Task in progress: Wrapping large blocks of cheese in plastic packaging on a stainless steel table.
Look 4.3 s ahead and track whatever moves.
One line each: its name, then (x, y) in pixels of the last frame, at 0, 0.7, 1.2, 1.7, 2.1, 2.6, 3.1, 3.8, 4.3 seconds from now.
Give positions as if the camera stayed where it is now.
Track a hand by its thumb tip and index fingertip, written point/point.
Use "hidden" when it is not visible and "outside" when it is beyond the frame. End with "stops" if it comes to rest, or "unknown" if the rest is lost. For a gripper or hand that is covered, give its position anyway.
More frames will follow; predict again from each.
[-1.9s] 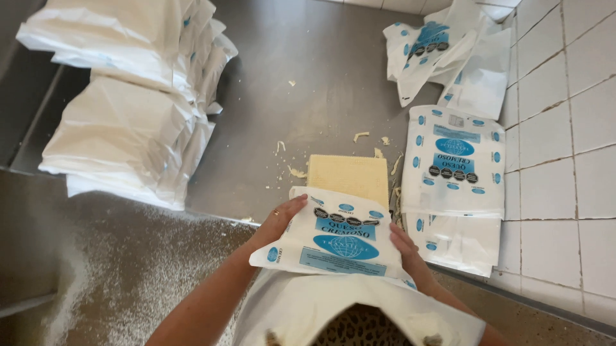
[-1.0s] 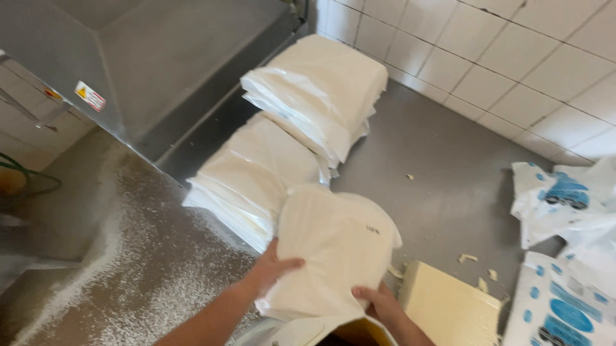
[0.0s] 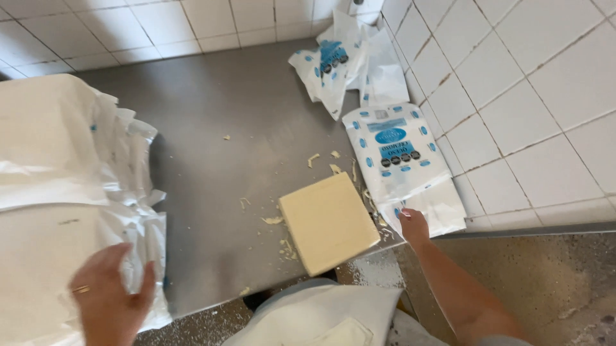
white plastic bag with blue label: (428, 207) (429, 202) (443, 201) (520, 183) (436, 161) (492, 128) (447, 188) (321, 231) (276, 262)
left hand: (150, 261)/(131, 246) (279, 301)/(264, 271) (329, 284)/(325, 262) (338, 277)/(334, 257) (329, 290)/(324, 270) (339, 270)/(334, 242) (338, 220)/(332, 199) (298, 255)/(287, 250) (269, 279)/(264, 271)
right hand: (401, 213)/(402, 211) (443, 200)/(439, 191) (468, 191)/(461, 192) (581, 145)/(574, 145) (443, 156)/(433, 159) (542, 96)/(548, 100) (571, 141)/(565, 169) (470, 197)/(438, 204) (394, 214)/(392, 193)

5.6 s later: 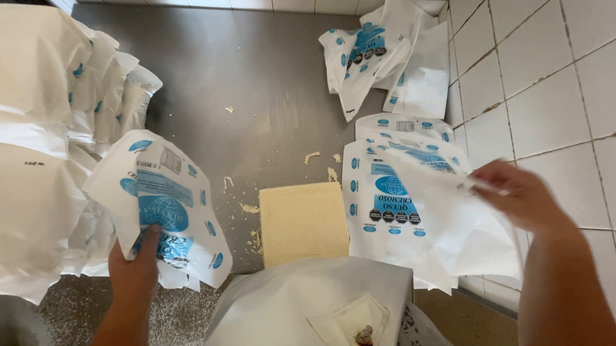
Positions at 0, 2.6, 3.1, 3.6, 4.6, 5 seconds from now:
white plastic bag with blue label: (164, 211) hidden hidden outside (204, 258) (214, 257)
white plastic bag with blue label: (464, 211) (389, 240) (394, 244) (405, 223) (401, 215) (402, 202)
right hand: (475, 192)/(474, 182) (415, 236)/(414, 212) (410, 218)/(409, 206) (425, 176)/(421, 169) (423, 187)/(419, 176) (429, 176)/(438, 157)

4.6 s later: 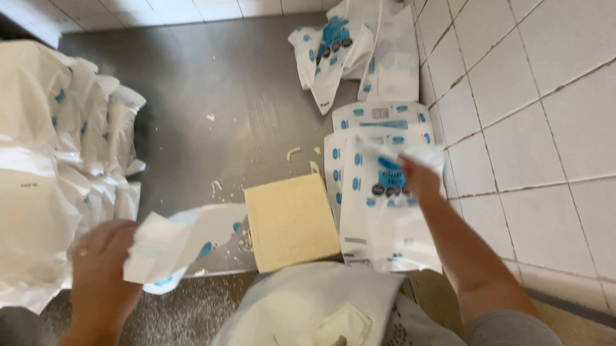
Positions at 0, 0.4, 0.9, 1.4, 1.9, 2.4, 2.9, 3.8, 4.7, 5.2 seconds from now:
white plastic bag with blue label: (188, 245) (198, 243) (207, 237) (216, 224) (218, 220) (251, 230) (254, 236) (137, 311) (207, 291) (110, 286)
white plastic bag with blue label: (390, 197) (387, 182) (384, 167) (383, 190) (372, 111) (391, 64) stops
left hand: (147, 253)/(141, 231) (157, 252)/(160, 233) (170, 252)/(170, 226) (185, 237)/(182, 212) (186, 232)/(188, 213) (256, 230)/(240, 213) (85, 253)/(185, 218) (82, 310)/(91, 302) (148, 285)/(149, 277) (113, 295)/(130, 276)
right hand: (404, 165)/(400, 155) (405, 151)/(412, 133) (397, 174)/(399, 157) (391, 174)/(385, 157) (403, 85)/(411, 79) (276, 219)/(258, 191) (304, 193)/(300, 194) (167, 263)/(182, 220) (261, 295)/(267, 283) (317, 250)/(336, 247)

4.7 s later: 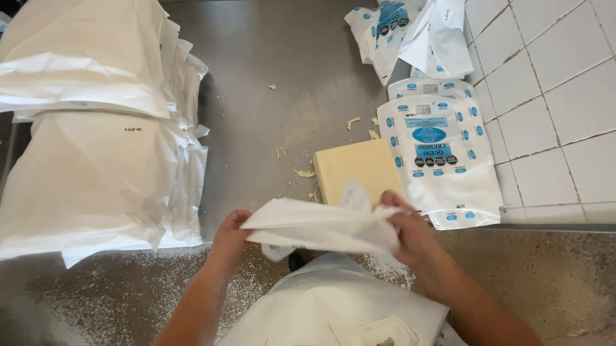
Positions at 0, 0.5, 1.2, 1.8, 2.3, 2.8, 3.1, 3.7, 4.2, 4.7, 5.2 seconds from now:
white plastic bag with blue label: (322, 226) (229, 223) (227, 258) (249, 239) (241, 271) (250, 251) (254, 201) (220, 194) (220, 179) (245, 173) (255, 181)
left hand: (254, 228)/(254, 220) (239, 228)/(240, 218) (246, 252)/(235, 238) (268, 231)/(265, 220) (255, 264)/(247, 255) (274, 241)/(261, 232) (280, 206)/(272, 196) (235, 210)/(235, 199) (237, 195)/(231, 201) (263, 191)/(252, 199) (278, 192)/(275, 186)
right hand: (384, 222)/(389, 211) (394, 202)/(403, 203) (398, 179)/(399, 195) (373, 171)/(373, 163) (351, 164)/(351, 162) (393, 154)/(400, 161) (369, 174)/(368, 172) (360, 169)/(359, 161) (398, 211)/(396, 220) (407, 193)/(398, 198) (388, 186)/(409, 180)

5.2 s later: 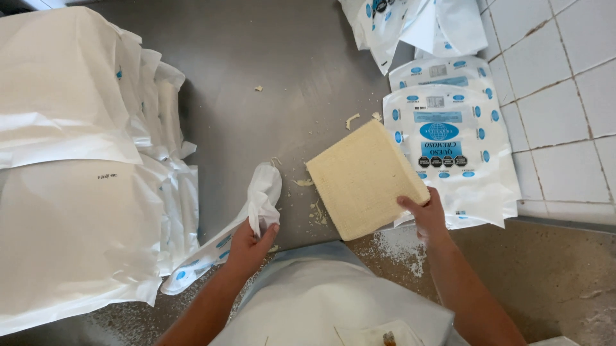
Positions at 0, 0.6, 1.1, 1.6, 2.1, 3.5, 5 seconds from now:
pale yellow cheese block: (366, 180) (359, 225) (369, 221) (372, 224) (372, 226) (372, 224) (369, 221)
white plastic bag with blue label: (248, 216) (257, 215) (287, 191) (282, 206) (281, 210) (278, 238) (280, 229)
white plastic bag with blue label: (446, 148) (446, 148) (446, 148) (446, 148) (450, 146) (472, 135) (472, 135)
small knife with dark handle: hidden hidden hidden hidden hidden (391, 195) (379, 222)
left hand: (274, 227)/(271, 216) (294, 239)/(295, 217) (325, 237)/(326, 206) (329, 250)/(326, 216) (333, 251)/(326, 217) (350, 258)/(313, 226) (345, 253)/(312, 223)
right hand: (394, 200)/(417, 189) (397, 268)/(399, 246) (404, 257)/(411, 237) (426, 211)/(443, 175) (423, 187)/(421, 170) (404, 198)/(396, 193) (393, 224)/(384, 220)

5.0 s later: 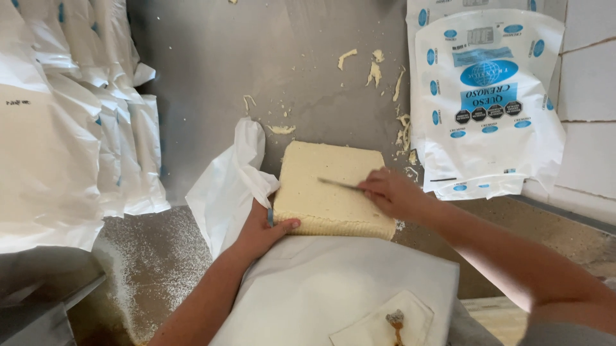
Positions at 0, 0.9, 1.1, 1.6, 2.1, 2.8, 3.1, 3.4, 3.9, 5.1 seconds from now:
white plastic bag with blue label: (231, 187) (225, 195) (223, 193) (217, 192) (218, 189) (224, 192) (223, 186) (227, 188) stops
small knife with dark handle: (351, 187) (335, 149) (318, 178) (308, 192) (311, 193) (344, 158) (371, 152) (345, 197) (341, 197) (363, 171)
left hand: (300, 222)/(272, 182) (299, 226)/(270, 185) (299, 226)/(270, 185) (295, 221)/(258, 184) (294, 219)/(254, 181) (295, 221)/(261, 185) (297, 219)/(262, 183) (300, 219)/(266, 183) (302, 219)/(270, 181) (303, 215)/(275, 181)
right hand: (365, 193)/(358, 186) (347, 154)/(342, 149) (334, 180)/(328, 176) (323, 193)/(318, 189) (324, 194)/(322, 192) (361, 168)/(356, 165) (380, 164)/(373, 160) (364, 202)/(356, 198) (365, 200)/(356, 198) (379, 182)/(371, 174)

